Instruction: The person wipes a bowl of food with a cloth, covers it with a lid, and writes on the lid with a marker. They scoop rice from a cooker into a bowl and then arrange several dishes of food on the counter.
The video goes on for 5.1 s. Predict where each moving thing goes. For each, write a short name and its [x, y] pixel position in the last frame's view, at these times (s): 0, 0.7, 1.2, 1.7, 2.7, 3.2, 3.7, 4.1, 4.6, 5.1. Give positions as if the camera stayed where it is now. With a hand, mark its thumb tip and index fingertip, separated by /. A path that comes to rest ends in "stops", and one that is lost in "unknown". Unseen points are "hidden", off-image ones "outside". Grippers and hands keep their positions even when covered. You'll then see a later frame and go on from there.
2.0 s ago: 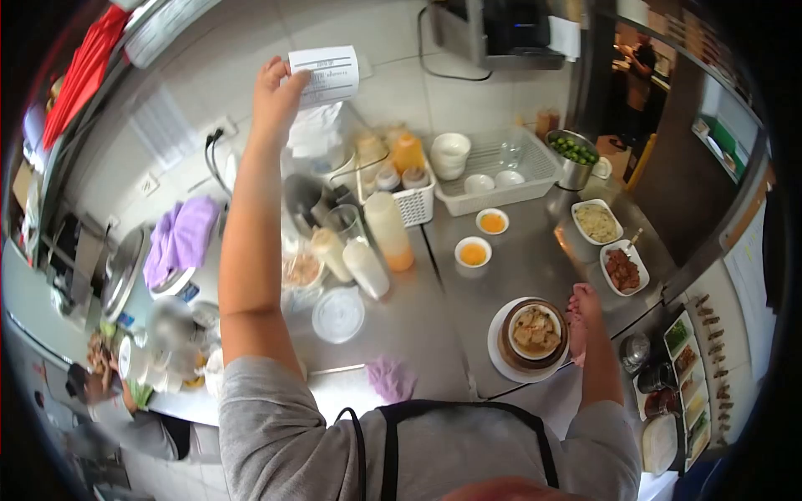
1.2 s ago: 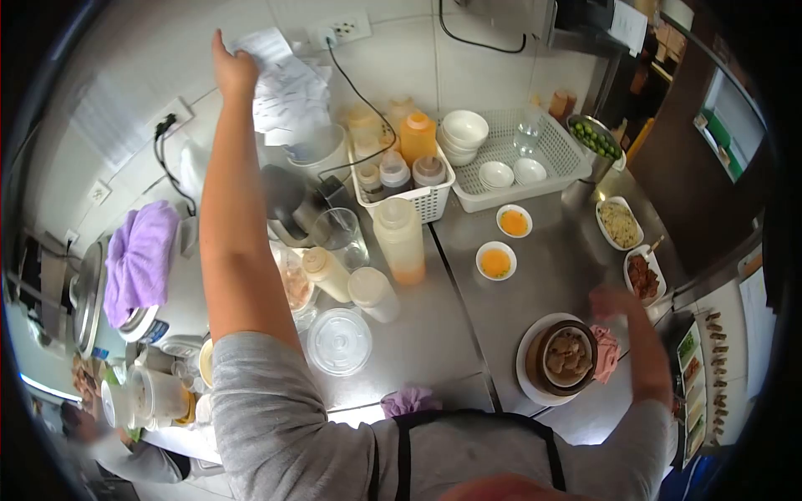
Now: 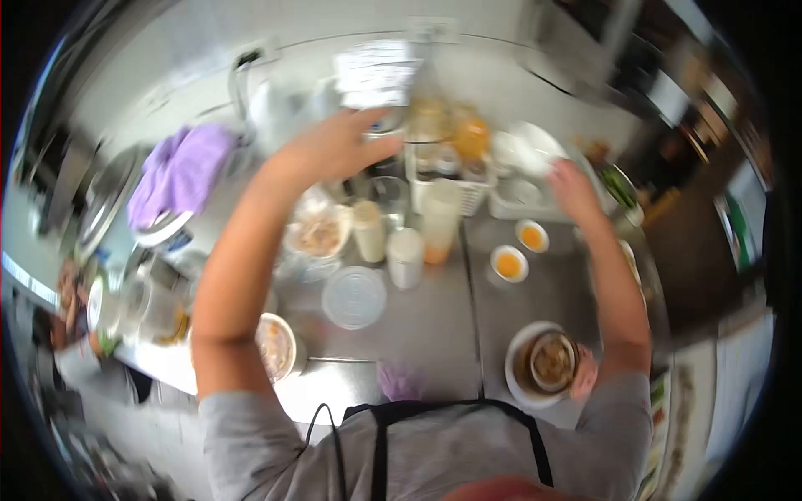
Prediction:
white rice bowl: [536, 149] [299, 455] [141, 435] [99, 378] [82, 327] [78, 305] [76, 254] [108, 225] [127, 213] [128, 213]
steel rice cooker lid: [173, 207] [173, 207] [173, 207] [172, 194] [128, 185] [110, 181] stops
large purple towel: [179, 173] [179, 173] [179, 173] [179, 167] [133, 172] [114, 175] stops
white rice paddle: hidden hidden hidden hidden [191, 258] [181, 245] [157, 190] [216, 174] [206, 198] [193, 216]
left hand: [393, 143]/[376, 111] [248, 436]/[302, 425] [121, 437]/[132, 424] [86, 385]/[92, 374] unknown
right hand: [551, 175]/[550, 165] [342, 486]/[340, 484] [122, 338]/[116, 322] [155, 168]/[165, 141] unknown

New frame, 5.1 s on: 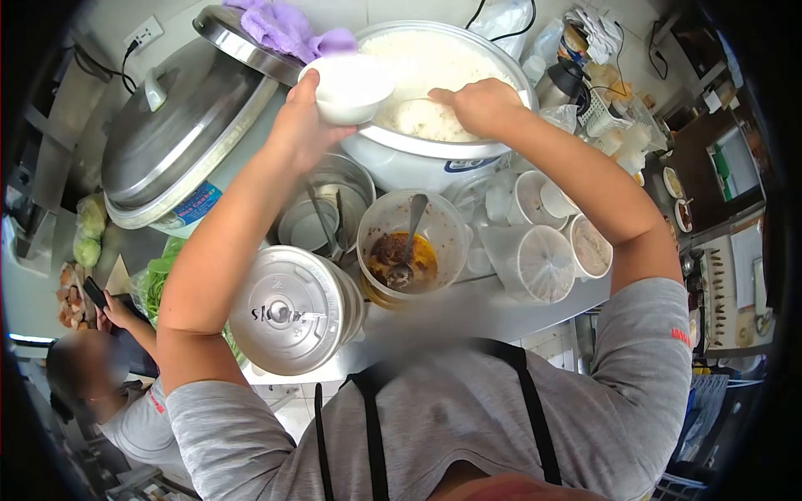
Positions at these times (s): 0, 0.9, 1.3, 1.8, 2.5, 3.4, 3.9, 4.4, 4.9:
white rice bowl: [350, 88] [350, 59] [366, 60] [364, 65] [374, 52] [318, 72] [325, 69] [371, 52] [379, 43]
white rice paddle: [436, 113] [424, 40] [497, 102] [482, 118] [462, 37] [382, 88] [427, 66] [390, 47] [397, 26]
left hand: [311, 70]/[335, 80] [322, 29]/[325, 46] [332, 40]/[345, 49] [328, 50]/[334, 55] [352, 23]/[344, 38] [272, 66]/[310, 71] [288, 50]/[309, 55] [330, 28]/[356, 39] [332, 12]/[365, 22]
right hand: [472, 109]/[440, 96] [453, 48]/[443, 22] [525, 96]/[514, 88] [501, 118]/[490, 108] [482, 58]/[471, 43] [414, 91]/[391, 71] [446, 79]/[437, 57] [447, 75]/[407, 40] [467, 55]/[429, 25]

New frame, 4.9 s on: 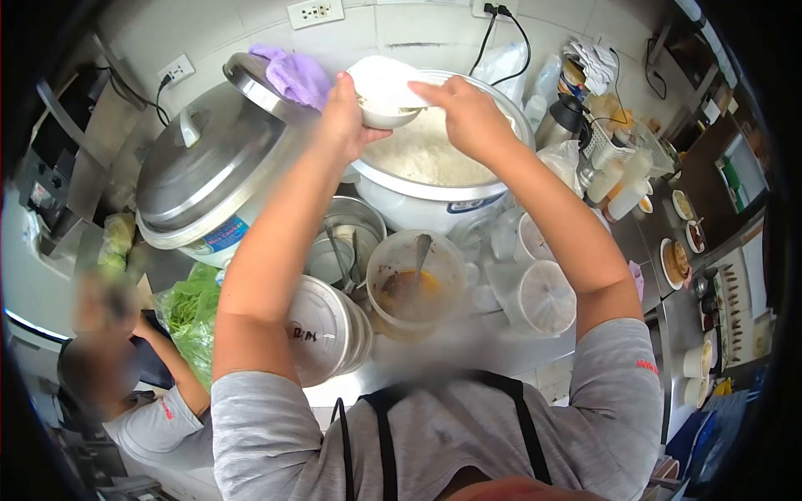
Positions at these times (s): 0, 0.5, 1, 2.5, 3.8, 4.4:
white rice bowl: [383, 99] [326, 95] [249, 149] [148, 340] [356, 415] [688, 256]
steel rice cooker lid: [269, 85] [269, 85] [269, 85] [402, 41] [448, 138] [448, 138]
large purple towel: [298, 75] [298, 75] [298, 75] [433, 5] [458, 105] [458, 105]
white rice paddle: [395, 85] [330, 62] [260, 110] [307, 254] hidden hidden
left hand: [342, 73]/[371, 79] [290, 92]/[299, 91] [212, 148]/[238, 136] [131, 364]/[143, 335] [311, 433]/[278, 378] [681, 243]/[678, 241]
right hand: [458, 106]/[423, 82] [379, 107]/[362, 63] [334, 132]/[306, 99] outside [649, 301]/[666, 270] [659, 382]/[661, 372]

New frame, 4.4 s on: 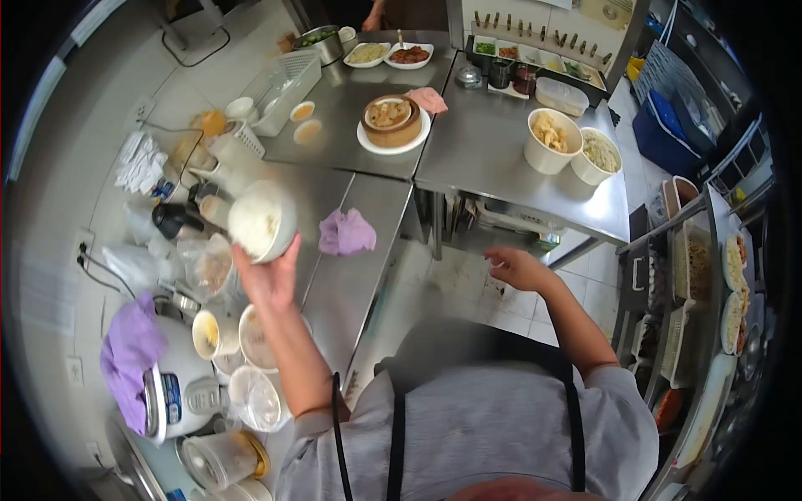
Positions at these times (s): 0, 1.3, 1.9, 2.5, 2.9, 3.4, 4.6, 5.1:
white rice bowl: [262, 222] [339, 90] stops
white plate with bamboo steamer of food: [392, 123] [393, 122] [427, 115] [429, 106] stops
pink cloth: [427, 99] [417, 93] [495, 116] stops
wooden clothespin: hidden hidden [527, 18] [462, 89] stops
yellowish squeeze bottle: [221, 215] [221, 215] [221, 215] [221, 215] [221, 215] [217, 212] [374, 89] [376, 92]
white squeeze bottle: [252, 194] [252, 194] [252, 194] [252, 194] [252, 194] [248, 195] [480, 64] [473, 66]
left hand: [232, 242]/[250, 217] [368, 115]/[370, 116] [396, 112]/[395, 114] [403, 102]/[402, 105] [293, 149]/[268, 157] [234, 204]/[213, 221] [385, 101]/[385, 80] [388, 102]/[384, 82]
right hand: [494, 275]/[489, 255] [423, 100]/[420, 98] [527, 22]/[529, 21] [473, 87]/[477, 89] [423, 57]/[422, 51] [263, 199]/[246, 167] [473, 75]/[453, 59] [460, 72]/[448, 62]

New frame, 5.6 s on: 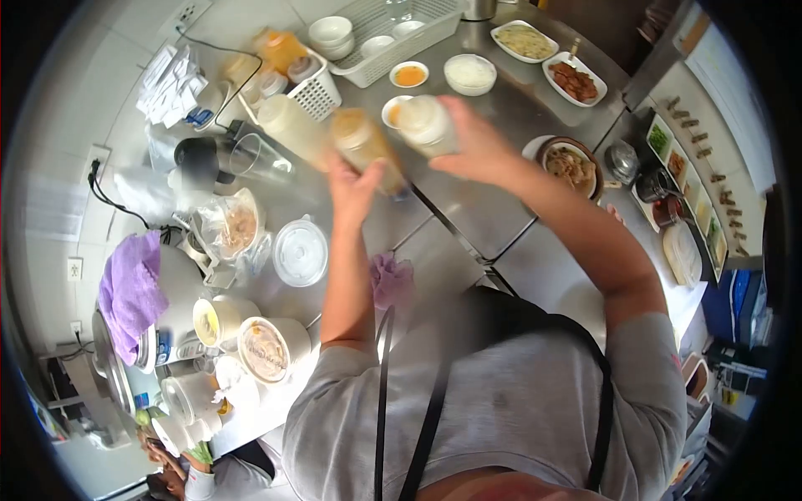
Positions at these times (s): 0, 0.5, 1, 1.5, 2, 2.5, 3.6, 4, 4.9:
yellowish squeeze bottle: [368, 153] [256, 180] [267, 183] stops
white squeeze bottle: [429, 128] [298, 167] [307, 173] stops
small metal condiment spoon: hidden hidden [673, 185] [671, 190] [672, 180] [622, 160] hidden hidden hidden
small metal spoon: hidden hidden hidden hidden hidden hidden [701, 225] [696, 231] [634, 157]
left hand: [382, 162]/[352, 135] [281, 176]/[259, 184] [373, 148]/[359, 136] [537, 197]/[524, 173] [544, 193]/[531, 167] [546, 190]/[532, 164] [547, 190]/[535, 164] [548, 190]/[534, 163] [543, 169]/[537, 155]
right hand: [437, 161]/[438, 100] [330, 178]/[323, 137] [675, 180]/[674, 181] [674, 198]/[673, 201] [683, 197]/[682, 201] [635, 173]/[634, 171] [696, 233]/[694, 242] [705, 246]/[701, 252] [658, 181]/[653, 187]

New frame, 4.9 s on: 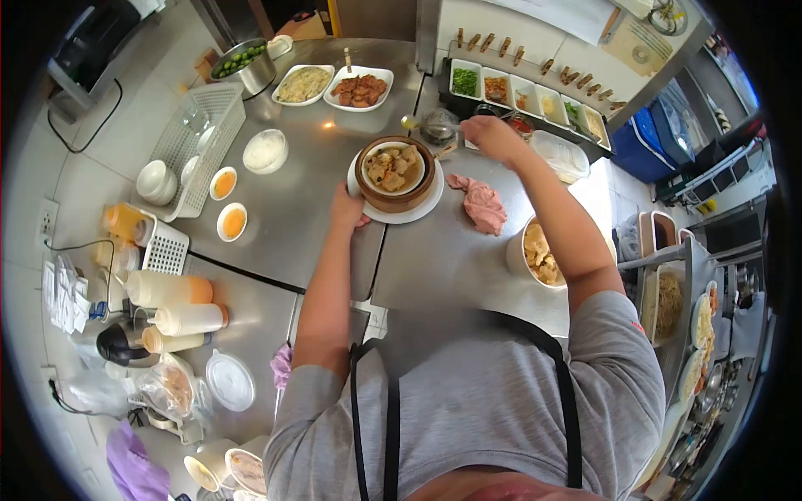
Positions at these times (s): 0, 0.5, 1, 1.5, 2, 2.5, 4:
white plate with bamboo steamer of food: [396, 177] [356, 172] stops
small metal spoon: [429, 124] [555, 116] [548, 102] hidden hidden hidden hidden
white paper order slip: hidden hidden hidden [147, 110] [326, 246] [327, 244] hidden
left hand: [361, 194]/[352, 183] [329, 206]/[314, 200] unknown
right hand: [465, 125]/[467, 134] [549, 125]/[555, 129] [536, 115]/[546, 116] [375, 126]/[369, 114] [360, 255]/[344, 246] [353, 257]/[342, 251] [430, 204]/[429, 196]

